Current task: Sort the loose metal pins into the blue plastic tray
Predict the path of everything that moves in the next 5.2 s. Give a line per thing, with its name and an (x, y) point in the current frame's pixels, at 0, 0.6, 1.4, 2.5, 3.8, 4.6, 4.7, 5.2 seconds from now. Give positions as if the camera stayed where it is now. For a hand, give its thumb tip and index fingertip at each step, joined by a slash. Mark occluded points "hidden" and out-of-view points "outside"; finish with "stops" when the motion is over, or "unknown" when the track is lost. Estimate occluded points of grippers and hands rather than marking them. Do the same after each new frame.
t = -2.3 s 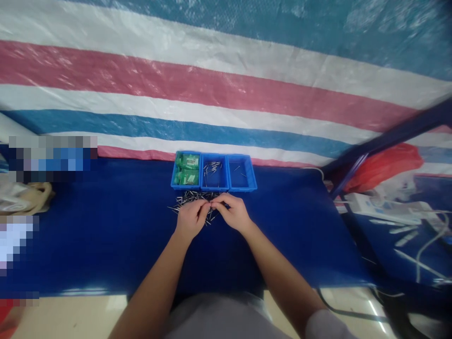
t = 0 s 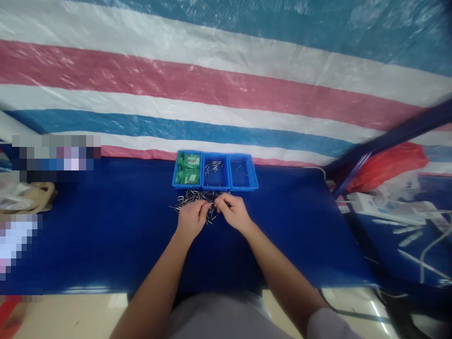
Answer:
right hand: (216, 199)/(217, 209) (216, 198)/(217, 203) (212, 204)/(210, 202) (214, 203)/(212, 208) (217, 196)/(218, 199) (218, 195)/(219, 205) (218, 195)/(219, 204) (219, 194)/(218, 200)

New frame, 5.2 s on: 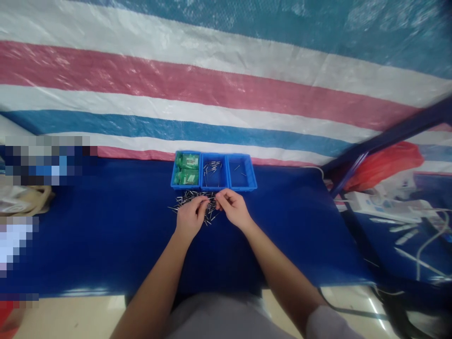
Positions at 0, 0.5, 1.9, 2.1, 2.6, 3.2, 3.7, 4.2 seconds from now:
right hand: (216, 195)/(216, 200) (215, 197)/(214, 197) (214, 203)/(210, 201) stops

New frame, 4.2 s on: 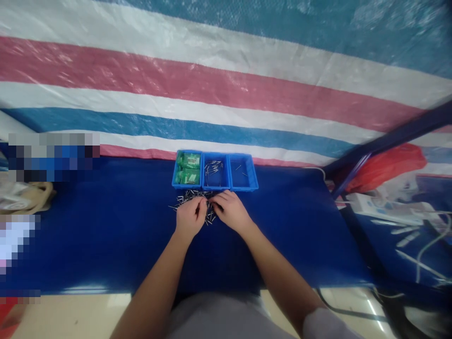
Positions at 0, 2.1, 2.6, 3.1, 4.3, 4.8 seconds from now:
right hand: (214, 204)/(209, 203) (209, 209)/(204, 211) (215, 201)/(211, 200) (218, 198)/(215, 202) (215, 201)/(211, 198) (215, 202)/(212, 205)

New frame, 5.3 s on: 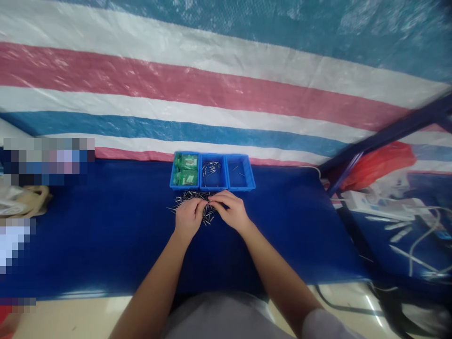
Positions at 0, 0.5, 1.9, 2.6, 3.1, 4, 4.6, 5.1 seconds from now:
right hand: (212, 202)/(207, 200) (213, 201)/(209, 204) (209, 205)/(203, 202) (210, 200)/(209, 198) (212, 200)/(209, 209) (213, 197)/(214, 198) (216, 196)/(218, 179) (210, 207)/(202, 206)

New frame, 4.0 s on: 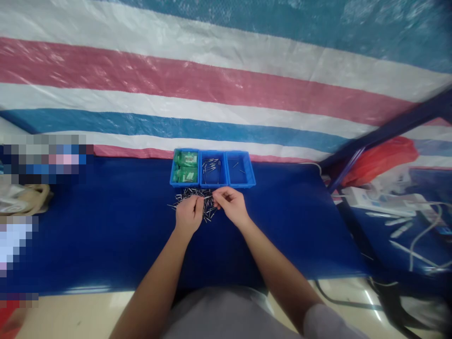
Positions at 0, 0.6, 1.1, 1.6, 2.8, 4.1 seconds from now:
right hand: (214, 194)/(215, 196) (217, 194)/(219, 177) (211, 205)/(203, 204) (213, 201)/(205, 200) (212, 197)/(213, 193) (213, 198)/(213, 194)

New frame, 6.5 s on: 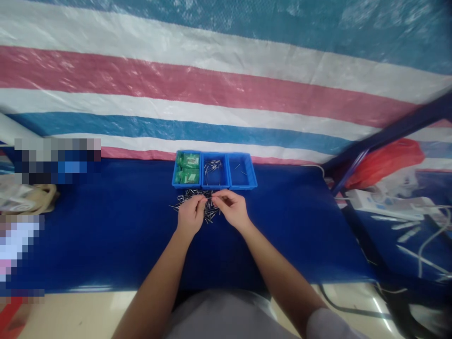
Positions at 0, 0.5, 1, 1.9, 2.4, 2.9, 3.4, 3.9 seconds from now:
right hand: (212, 199)/(212, 196) (213, 198)/(212, 196) (211, 201)/(208, 197) (213, 198)/(212, 203) (210, 201)/(209, 201) (213, 198)/(213, 210) (213, 197)/(216, 211) (214, 196)/(215, 213)

